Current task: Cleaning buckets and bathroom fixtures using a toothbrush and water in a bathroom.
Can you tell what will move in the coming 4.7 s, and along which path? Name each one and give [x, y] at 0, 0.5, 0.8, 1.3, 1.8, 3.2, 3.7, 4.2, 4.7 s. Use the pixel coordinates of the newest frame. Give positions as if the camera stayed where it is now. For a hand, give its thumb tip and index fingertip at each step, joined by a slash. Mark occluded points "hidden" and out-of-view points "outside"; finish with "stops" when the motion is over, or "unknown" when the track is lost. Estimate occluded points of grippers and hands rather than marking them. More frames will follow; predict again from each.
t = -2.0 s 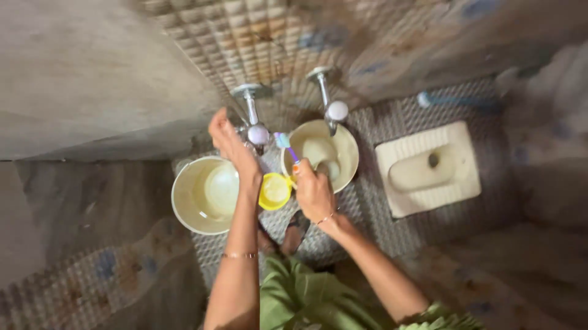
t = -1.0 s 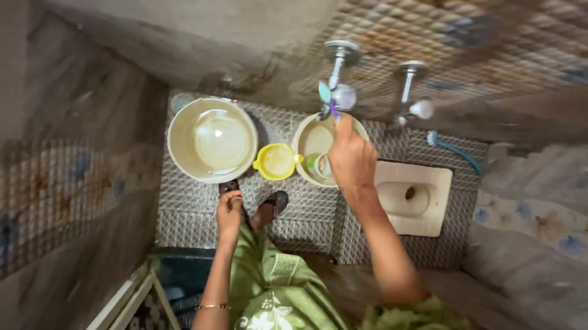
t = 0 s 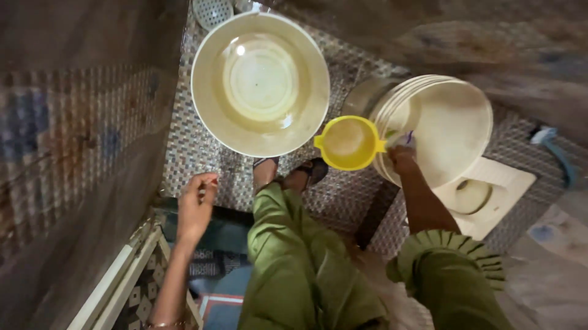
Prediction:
purple and teal toothbrush: [409, 138] [435, 131] [304, 76] [296, 12] [268, 172] hidden hidden hidden outside
white plastic tub with green label: [397, 140] [434, 121] [272, 79] [276, 42] [263, 161] hidden outside hidden outside
left hand: [212, 185]/[213, 177] [206, 199]/[206, 190] [202, 203]/[201, 193] [190, 214]/[189, 204] [168, 214]/[164, 193] unknown
right hand: [393, 157]/[391, 153] [412, 133]/[423, 135] [285, 89]/[291, 92] [283, 44]/[283, 48] [281, 196]/[276, 174] unknown

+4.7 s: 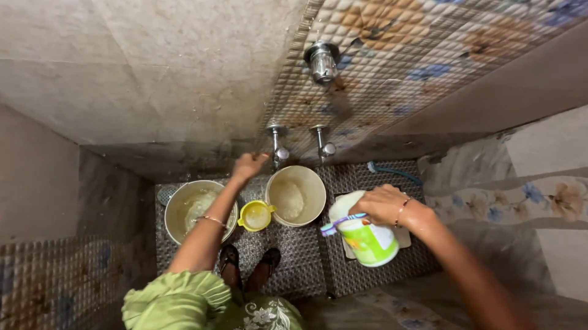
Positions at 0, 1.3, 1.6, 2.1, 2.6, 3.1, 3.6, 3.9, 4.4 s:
purple and teal toothbrush: [348, 219] [315, 246] [304, 238] [309, 224] [311, 204] [309, 224] [313, 244] [316, 241] [327, 243]
white plastic tub with green label: [365, 231] [328, 233] [338, 240] [329, 223] [312, 203] [330, 183] stops
left hand: [266, 154]/[257, 153] [268, 175]/[269, 176] [267, 161]/[266, 159] [267, 143]/[268, 148] [294, 155]/[300, 148] [256, 213]/[257, 213] [260, 210]/[260, 213] [288, 190]/[287, 194] [313, 111]/[319, 113]
right hand: [368, 224]/[357, 218] [335, 243]/[320, 239] [330, 241]/[308, 233] [325, 233]/[316, 227] [309, 212]/[314, 206] [312, 221]/[306, 220] [319, 241]/[315, 241] [322, 238]/[317, 236] [333, 239]/[327, 236]

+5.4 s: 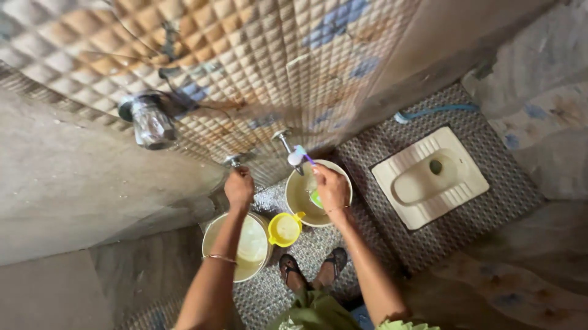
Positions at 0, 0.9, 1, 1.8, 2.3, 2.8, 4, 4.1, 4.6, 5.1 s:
purple and teal toothbrush: [313, 164] [299, 133] [309, 133] [300, 138] [300, 138] [300, 141] [296, 139] [288, 146] [298, 137] [276, 152]
left hand: [247, 175]/[243, 171] [262, 181]/[264, 171] [263, 182]/[266, 174] [272, 190]/[274, 187] stops
right hand: [315, 169]/[313, 162] [307, 135]/[304, 130] [309, 135]/[307, 130] [304, 144]/[301, 138] [301, 146]/[297, 142] [299, 146]/[298, 143] [295, 150]/[292, 147] [290, 153]/[289, 149] [293, 147]/[291, 149] [276, 158]/[271, 157]

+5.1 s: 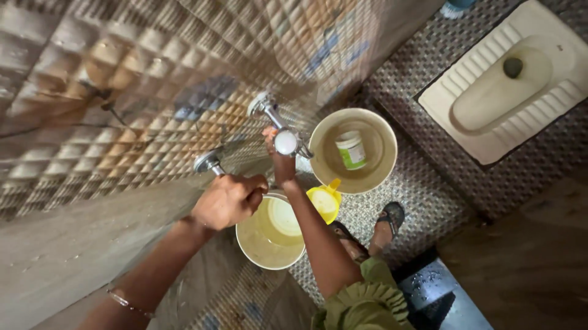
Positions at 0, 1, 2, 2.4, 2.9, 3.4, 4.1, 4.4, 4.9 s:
purple and teal toothbrush: [271, 126] [269, 133] [273, 128] [268, 131] [268, 135] [264, 135] [263, 142] [267, 137] [276, 119]
right hand: [272, 133]/[266, 133] [270, 137]/[268, 132] [271, 134]/[274, 123] [269, 137]/[266, 135] [268, 142]/[267, 135] [273, 143]/[271, 138] [266, 143]/[264, 137] stops

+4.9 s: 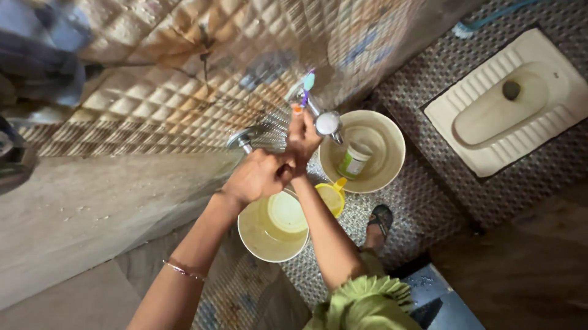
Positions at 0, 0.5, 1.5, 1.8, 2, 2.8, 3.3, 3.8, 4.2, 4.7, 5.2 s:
purple and teal toothbrush: [302, 105] [287, 122] [300, 122] [298, 116] [290, 126] [308, 101] [322, 87] [315, 93] [325, 96] [344, 81] [349, 75]
right hand: [295, 117]/[288, 120] [284, 125]/[284, 125] [298, 132]/[293, 128] [298, 118]/[285, 132] [295, 122]/[283, 137] [316, 101]/[309, 105] [326, 85]/[329, 89] [329, 90]/[323, 87] [331, 98]/[323, 94] [338, 79]/[336, 83] [341, 75]/[342, 83]

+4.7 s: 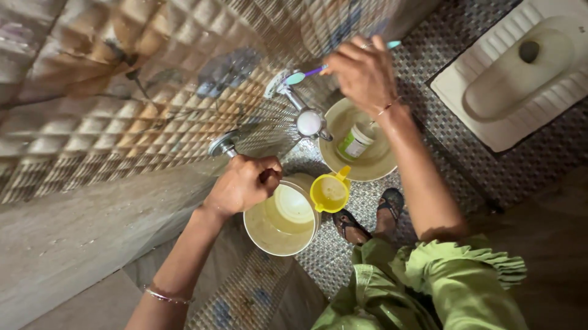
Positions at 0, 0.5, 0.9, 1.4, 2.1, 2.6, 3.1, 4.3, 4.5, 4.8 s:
purple and teal toothbrush: [334, 66] [339, 58] [318, 75] [318, 85] [329, 112] [330, 166] [314, 146] [309, 144] stops
left hand: [271, 176]/[276, 173] [267, 177]/[274, 174] [265, 178]/[273, 175] [265, 177]/[272, 175] [263, 176]/[271, 172] [263, 177]/[269, 172] [271, 175]/[276, 171] [267, 166]/[272, 166] stops
right hand: [327, 64]/[325, 70] [329, 60]/[332, 68] [318, 71]/[322, 75] [325, 84]/[327, 85] [334, 116]/[333, 117] [330, 165]/[334, 164] [307, 158]/[300, 149] [304, 145]/[296, 161] [298, 148]/[292, 159] [299, 146]/[288, 161]

